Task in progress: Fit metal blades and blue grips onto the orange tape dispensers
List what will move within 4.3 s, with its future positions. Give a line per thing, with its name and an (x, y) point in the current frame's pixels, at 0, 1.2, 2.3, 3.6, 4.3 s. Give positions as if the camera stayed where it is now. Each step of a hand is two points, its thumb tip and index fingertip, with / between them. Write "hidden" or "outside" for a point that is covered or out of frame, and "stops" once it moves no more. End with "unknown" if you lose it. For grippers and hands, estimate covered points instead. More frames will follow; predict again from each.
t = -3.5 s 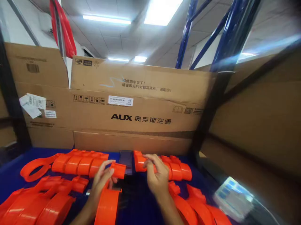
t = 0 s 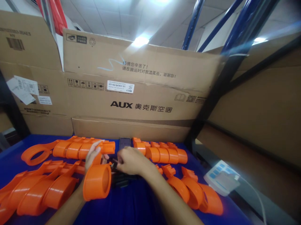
orange tape dispenser: (98, 177) (114, 179) (115, 181) (112, 178) (122, 189)
metal blade: hidden (132, 149) (125, 149) (120, 146) (124, 150)
black plastic roller: hidden hidden hidden (132, 156) (125, 153)
left hand: (103, 145)/(105, 142) (116, 151)/(115, 145) (118, 152)/(118, 146) (116, 150)/(116, 147) (123, 159)/(122, 148)
right hand: (122, 162)/(122, 162) (136, 149)/(135, 147) (133, 154)/(129, 153) (131, 156)/(130, 154) (130, 157)/(125, 149)

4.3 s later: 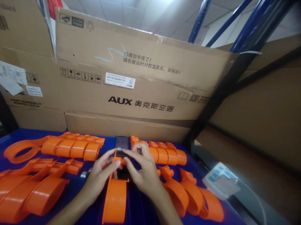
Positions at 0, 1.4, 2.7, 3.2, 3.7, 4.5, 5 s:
orange tape dispenser: (116, 193) (107, 189) (109, 191) (110, 189) (112, 188) (109, 196) (108, 201)
black plastic roller: (122, 154) (118, 153) (116, 155) (115, 154) (115, 154) hidden hidden
blue plastic grip: hidden hidden hidden (127, 156) (130, 161) (126, 163) (120, 164)
left hand: (119, 159)/(119, 148) (116, 157)/(115, 148) (117, 158)/(114, 149) stops
right hand: (127, 158)/(122, 149) (137, 160)/(134, 163) (131, 155)/(132, 152) (127, 157)/(130, 155) (126, 162)/(126, 162) (132, 157)/(129, 148) (128, 159)/(129, 157)

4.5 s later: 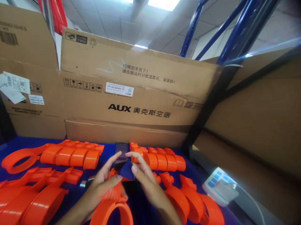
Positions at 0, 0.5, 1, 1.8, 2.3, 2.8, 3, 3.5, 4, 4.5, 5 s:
orange tape dispenser: (111, 206) (109, 212) (99, 191) (101, 192) (108, 203) (108, 205) (110, 205) (119, 166) (128, 176) (122, 173) (117, 162)
blue plastic grip: (127, 170) (120, 172) hidden hidden hidden (128, 168) (129, 166) (144, 156) (133, 162) (134, 168) (128, 174)
right hand: (133, 164)/(129, 155) (128, 167)/(129, 164) (123, 204)/(129, 195) (133, 184)/(138, 190) (139, 164)/(143, 173) (132, 160)/(133, 165) (134, 161)/(135, 165) (143, 157)/(143, 150) (130, 168)/(129, 157) (127, 179)/(132, 154) (124, 180)/(126, 157)

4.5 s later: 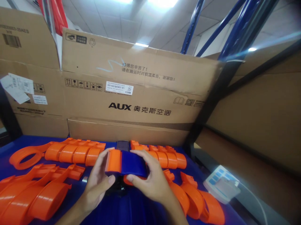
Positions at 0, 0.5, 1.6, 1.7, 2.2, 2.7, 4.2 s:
orange tape dispenser: (121, 167) (117, 158) (129, 156) (121, 148) (110, 142) (111, 148) (108, 146)
orange tape dispenser: (93, 155) (93, 155) (93, 155) (93, 155) hidden hidden (130, 168)
black plastic roller: hidden hidden (146, 132) (137, 125) (117, 133) hidden hidden
blue plastic grip: (134, 164) (128, 169) (145, 145) (136, 139) (118, 138) hidden hidden
left hand: (111, 173)/(108, 149) (115, 165)/(108, 153) (124, 171)/(121, 149) (118, 158)/(115, 142) (112, 146)/(106, 141) (115, 148)/(108, 141) (122, 182)/(139, 162)
right hand: (127, 174)/(131, 150) (124, 175)/(126, 153) (150, 154)/(139, 143) (155, 151)/(142, 140) (164, 149)/(143, 145) (165, 150)/(143, 149) (144, 147)/(140, 141)

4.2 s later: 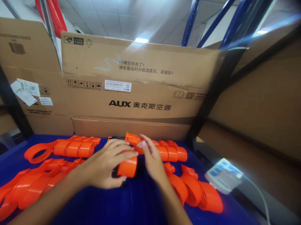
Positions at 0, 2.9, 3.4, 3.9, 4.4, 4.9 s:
orange tape dispenser: (129, 160) hidden (103, 155) (116, 164) (117, 168) (115, 167)
metal blade: hidden hidden (123, 144) (138, 143) (136, 143) (135, 142)

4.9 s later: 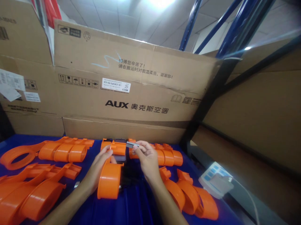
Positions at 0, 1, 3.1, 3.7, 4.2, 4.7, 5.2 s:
orange tape dispenser: (110, 174) (112, 175) hidden (118, 185) (116, 186) (102, 174) (104, 176)
metal blade: (132, 145) (133, 145) hidden (124, 147) (121, 148) (108, 138) (111, 140)
black plastic roller: hidden hidden (133, 148) (125, 150) (121, 151) (108, 142) (110, 144)
right hand: (134, 145)/(136, 143) (134, 145)/(136, 144) (136, 152)/(137, 151) (132, 152)/(132, 150) (127, 154)/(126, 150) (132, 153)/(130, 154) (141, 170)/(135, 164)

